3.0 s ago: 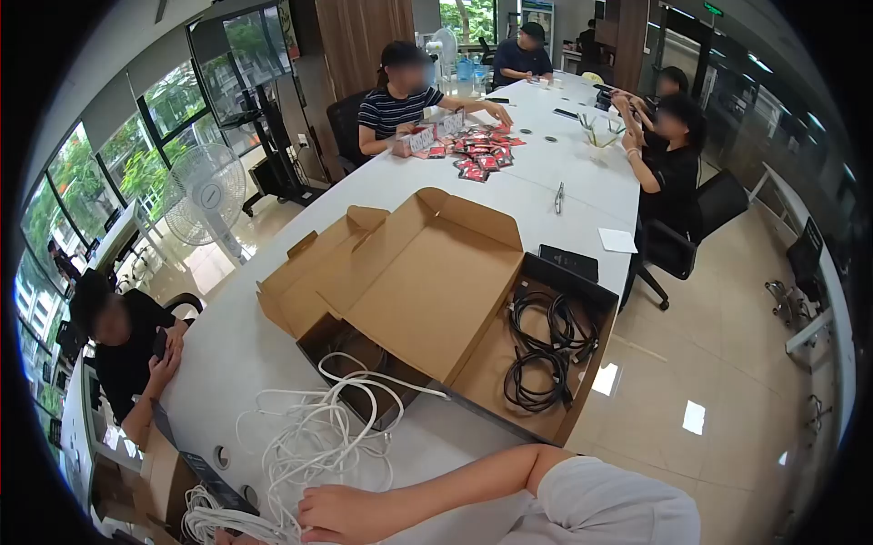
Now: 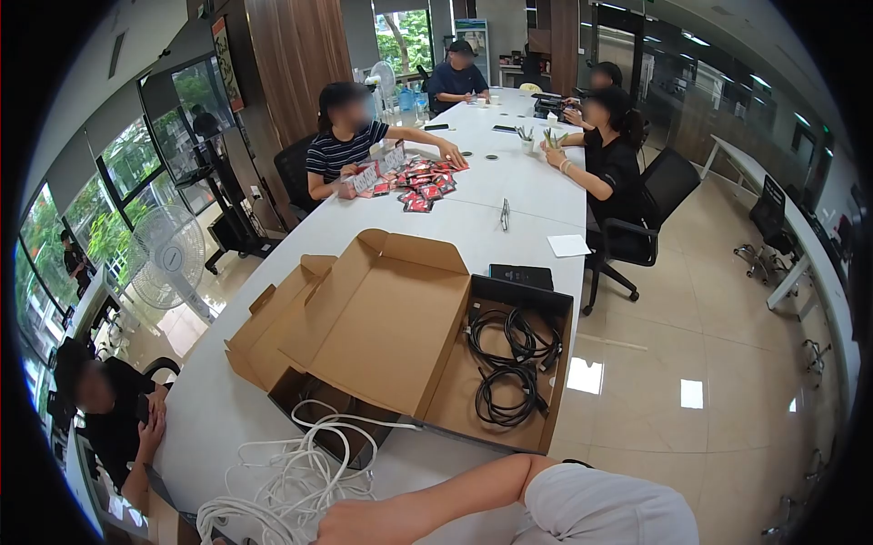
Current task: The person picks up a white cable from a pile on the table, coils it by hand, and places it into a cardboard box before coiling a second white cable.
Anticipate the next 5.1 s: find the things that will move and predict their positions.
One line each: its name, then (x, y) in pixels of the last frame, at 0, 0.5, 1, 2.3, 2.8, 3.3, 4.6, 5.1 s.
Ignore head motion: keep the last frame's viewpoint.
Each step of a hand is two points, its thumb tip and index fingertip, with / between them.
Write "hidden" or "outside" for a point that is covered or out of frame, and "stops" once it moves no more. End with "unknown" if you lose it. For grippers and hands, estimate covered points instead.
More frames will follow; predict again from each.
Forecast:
coiled white network cable: hidden hidden (269, 524) hidden hidden (260, 497) (286, 517) (284, 525)

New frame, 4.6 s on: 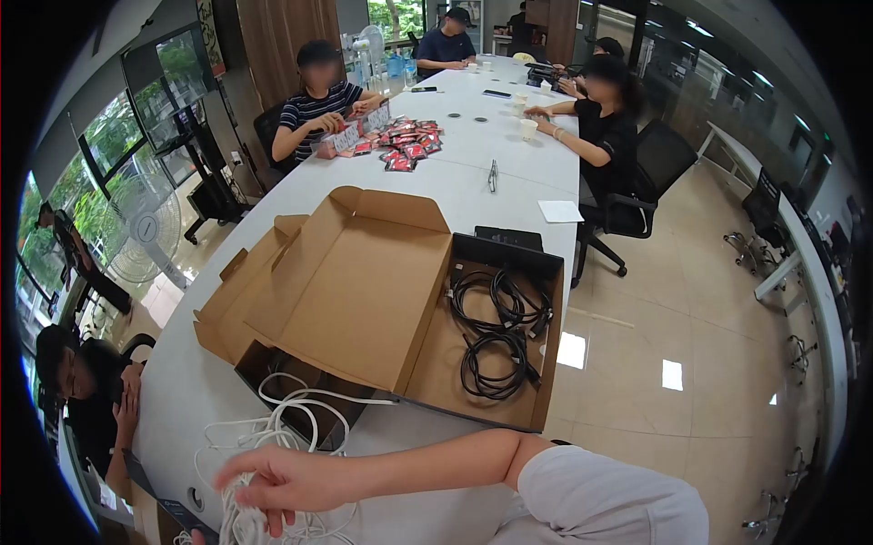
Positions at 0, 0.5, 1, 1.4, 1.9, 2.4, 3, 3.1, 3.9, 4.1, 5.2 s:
coiled white network cable: (243, 515) (240, 525) (236, 535) (267, 516) (279, 502) (267, 533) outside outside (225, 384) (225, 376) (225, 354)
tangled pile of white cables: (293, 436) (293, 436) (293, 436) (293, 436) (293, 436) (293, 436) (293, 436) (293, 436) (293, 436) (293, 436) (252, 531)

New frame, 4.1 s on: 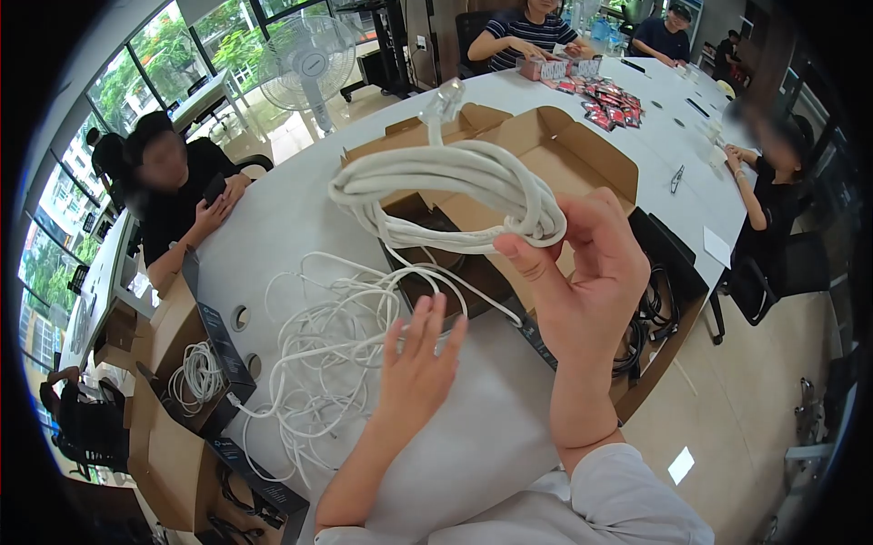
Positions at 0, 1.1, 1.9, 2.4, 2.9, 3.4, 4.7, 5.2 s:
coiled white network cable: (447, 198) (463, 178) (457, 186) (410, 259) (453, 234) (475, 206) (336, 325) (226, 432)
tangled pile of white cables: (331, 354) (312, 381) (288, 397) stops
cardboard box with gray cables: (423, 225) (423, 225) (423, 225) (423, 225) (420, 233) (412, 252) (367, 253) (367, 253)
left hand: (451, 365)/(461, 323) (316, 327)/(303, 301) (428, 355)/(428, 317) (427, 363)/(433, 327) (414, 355)/(416, 331) (354, 350)/(352, 354) (408, 443)/(411, 431) (377, 467)/(377, 467)
right hand: (494, 240)/(531, 211) (507, 245)/(550, 209) (496, 251)/(542, 213) (433, 275)/(443, 255) (471, 238)/(481, 229) (491, 214)/(503, 206) (392, 300)/(356, 284) (270, 406)/(237, 416)

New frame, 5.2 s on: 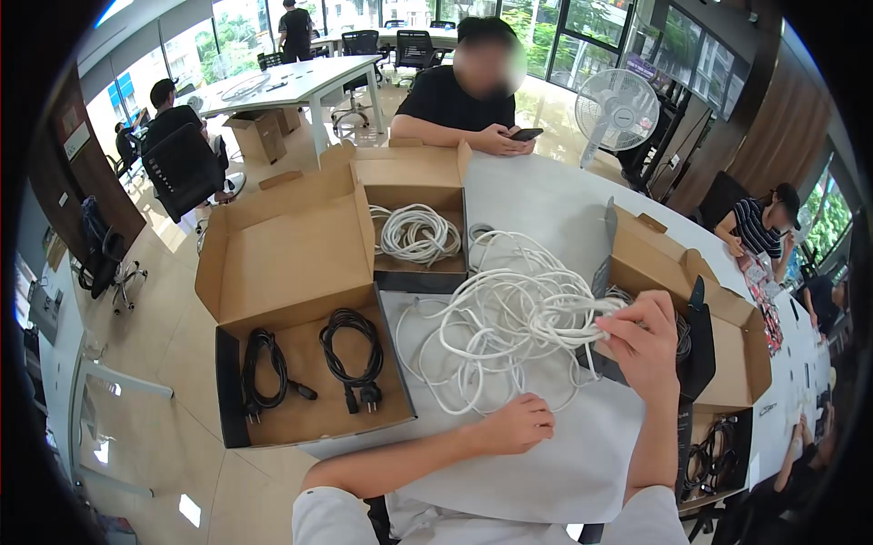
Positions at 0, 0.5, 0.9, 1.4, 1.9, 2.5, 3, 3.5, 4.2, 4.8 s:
coiled white network cable: (570, 320) (441, 225) (399, 216) (390, 221) (382, 222) (377, 221) stops
loose white network cable: (498, 316) (498, 316) (498, 316) (498, 316) (498, 316) (498, 316) (498, 316) (498, 316) (498, 316) (528, 314)
left hand: (538, 436)/(544, 436) (535, 431)/(536, 430) (536, 427)/(534, 429) (538, 426)/(537, 427) (537, 423)/(536, 424) (538, 420)/(537, 422) (535, 420)/(538, 422) (537, 421)/(542, 421) (532, 402)/(548, 395) (532, 394)/(549, 380)
right hand: (610, 334)/(604, 320) (479, 233)/(472, 214) (432, 210)/(428, 207) (395, 218)/(397, 218) (381, 229)/(381, 227) (383, 243)/(376, 238) (461, 232)/(454, 205) (577, 320)/(604, 281) (633, 305)/(637, 296) (628, 330)/(628, 319)

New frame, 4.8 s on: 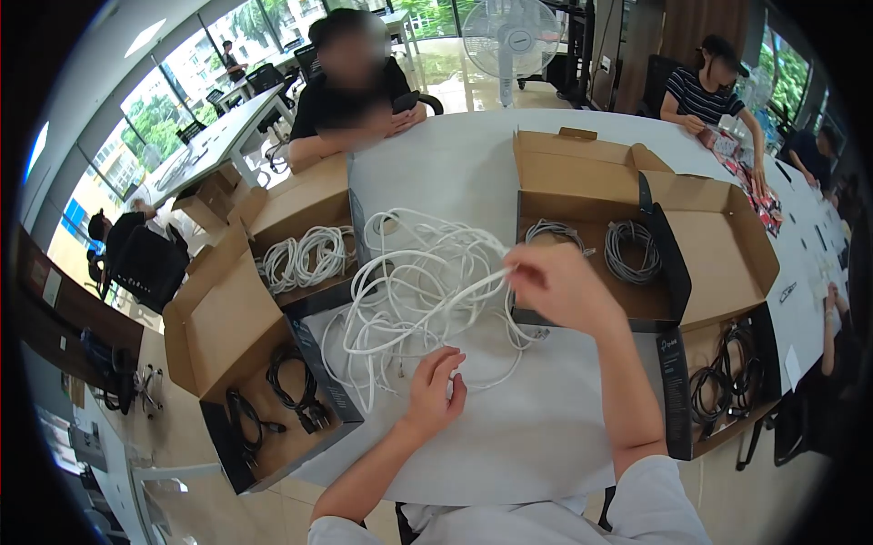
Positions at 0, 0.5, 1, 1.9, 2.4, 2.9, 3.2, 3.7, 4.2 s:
loose white network cable: (430, 293) (600, 280) (509, 317) (515, 276) (485, 319) (473, 306) (456, 296) (438, 324) (405, 319)
left hand: (456, 377)/(461, 359) (463, 380)/(472, 368) (506, 414)/(511, 390) (523, 360)/(506, 282) (483, 280)/(474, 269) (404, 258)/(405, 245) (356, 251)/(359, 232) (274, 286)/(312, 254) (270, 251)/(294, 230)
right hand: (518, 283)/(514, 269) (763, 371)/(780, 290) (528, 399)/(522, 368) (586, 393)/(583, 384) (528, 411)/(511, 365) (530, 286)/(535, 268) (531, 310)/(537, 295) (543, 257)/(554, 241) (535, 297)/(526, 225)

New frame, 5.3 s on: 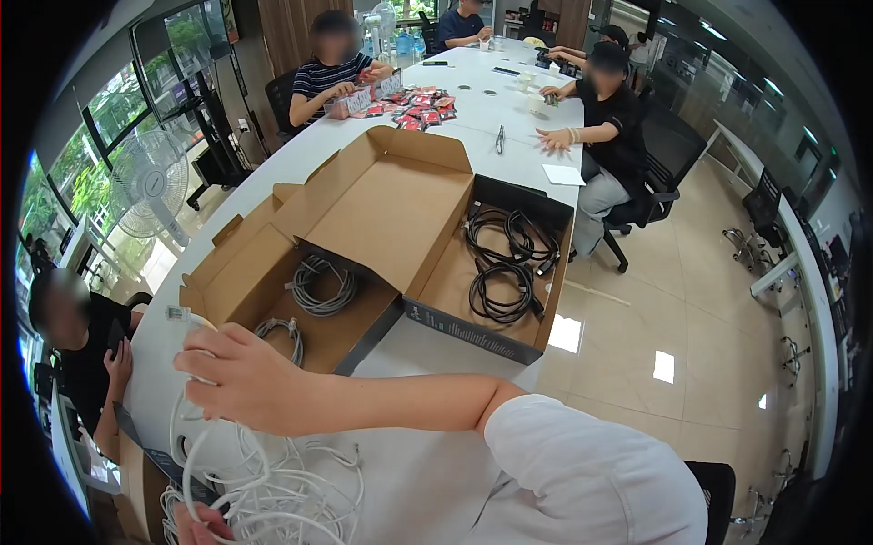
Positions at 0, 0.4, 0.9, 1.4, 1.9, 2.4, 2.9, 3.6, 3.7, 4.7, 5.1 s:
loose white network cable: (218, 456) (202, 483) (194, 502) (206, 496) (254, 501) (247, 529) (239, 536) (187, 513) (187, 507) (267, 463) (342, 544)
left hand: (193, 518)/(210, 515) (172, 512)/(185, 502) (185, 529)/(195, 514) outside/(214, 532) outside outside outside outside/(134, 511) (147, 536)/(136, 495) (211, 528)/(190, 488) (238, 543)/(217, 509)
right hand: (216, 414)/(209, 397) (248, 480)/(223, 452) (238, 488)/(233, 466) (214, 454)/(218, 429) (212, 434)/(202, 427) (208, 432)/(209, 427) (212, 426)/(215, 421) (197, 400)/(197, 392) (200, 378)/(193, 374) (276, 480)/(178, 426) outside/(238, 538)

